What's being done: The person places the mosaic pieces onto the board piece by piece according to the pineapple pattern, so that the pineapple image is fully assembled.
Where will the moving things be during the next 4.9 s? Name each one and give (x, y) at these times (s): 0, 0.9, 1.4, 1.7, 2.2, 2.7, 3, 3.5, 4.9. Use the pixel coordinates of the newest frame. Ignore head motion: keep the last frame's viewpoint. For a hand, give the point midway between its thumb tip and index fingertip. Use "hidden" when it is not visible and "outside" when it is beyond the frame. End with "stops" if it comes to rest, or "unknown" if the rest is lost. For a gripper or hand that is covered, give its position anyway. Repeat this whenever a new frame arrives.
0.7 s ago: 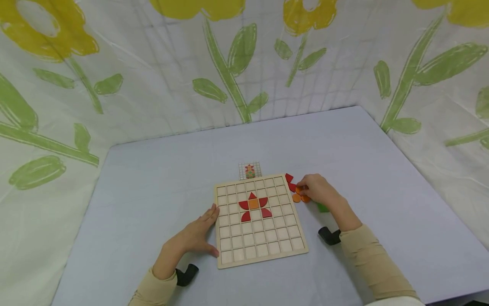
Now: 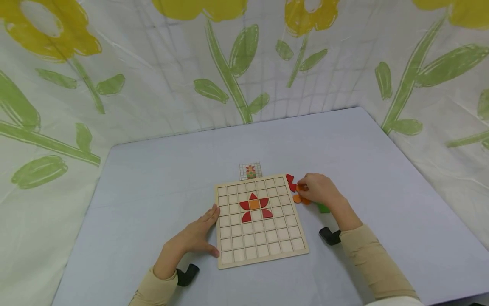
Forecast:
orange round mosaic piece: (300, 190) (281, 197) (269, 207) (264, 212) (259, 215) stops
right hand: (297, 190) (276, 198) (265, 208) (260, 213) (256, 218) (253, 216) (254, 215) (274, 208) (321, 210)

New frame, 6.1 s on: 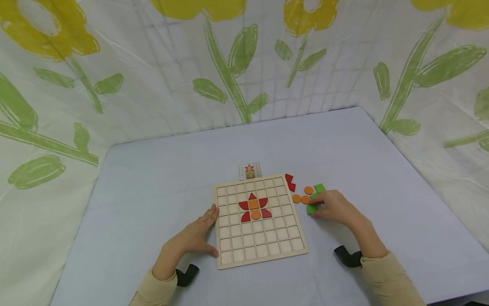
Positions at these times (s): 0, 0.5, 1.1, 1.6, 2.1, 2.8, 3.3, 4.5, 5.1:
green square mosaic piece: (312, 209) (292, 209) (269, 218) (260, 223) stops
right hand: (307, 211) (288, 212) (264, 221) (254, 228) (253, 230) (261, 222) (288, 202) (293, 199) (292, 198)

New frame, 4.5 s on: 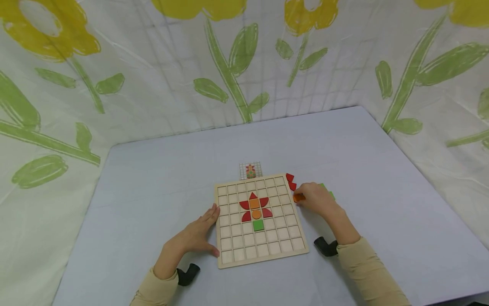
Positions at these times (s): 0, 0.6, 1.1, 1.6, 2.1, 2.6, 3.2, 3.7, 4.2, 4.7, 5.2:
orange round mosaic piece: (297, 198) (297, 198) (288, 210) (274, 221) (269, 223) stops
right hand: (294, 199) (293, 198) (282, 210) (267, 221) (264, 227) (264, 228) (264, 224) (273, 217) (264, 225) (297, 199) (303, 200)

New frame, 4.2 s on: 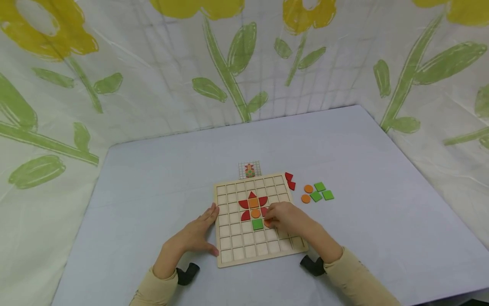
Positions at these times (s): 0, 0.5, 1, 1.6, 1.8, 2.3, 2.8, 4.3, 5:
orange round mosaic piece: (306, 199) (306, 199) (305, 199) (302, 198) (299, 199) (287, 202) (274, 211) (246, 227) (246, 227)
right hand: (263, 224) (296, 198) (302, 199) (299, 199) (295, 199) (283, 203) (269, 212) (240, 229) (240, 229)

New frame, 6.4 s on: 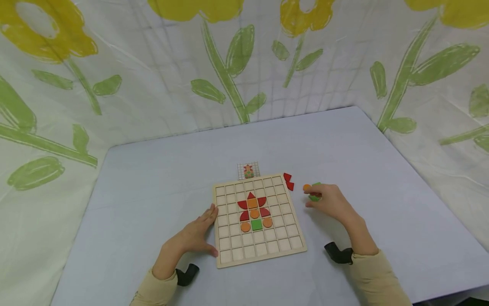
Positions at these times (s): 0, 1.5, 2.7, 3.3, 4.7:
green square mosaic piece: hidden hidden (325, 195) (315, 198) (273, 233)
right hand: (302, 200) (302, 187) (322, 197) (311, 198) (269, 235)

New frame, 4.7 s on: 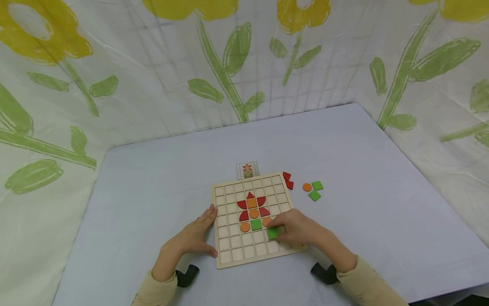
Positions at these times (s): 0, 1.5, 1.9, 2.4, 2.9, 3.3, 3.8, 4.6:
orange round mosaic piece: (306, 187) (306, 187) (306, 187) (306, 187) (306, 187) (307, 187) (301, 187) (278, 211)
right hand: (269, 234) (269, 231) (285, 212) (305, 192) (303, 186) (302, 188) (296, 188) (273, 213)

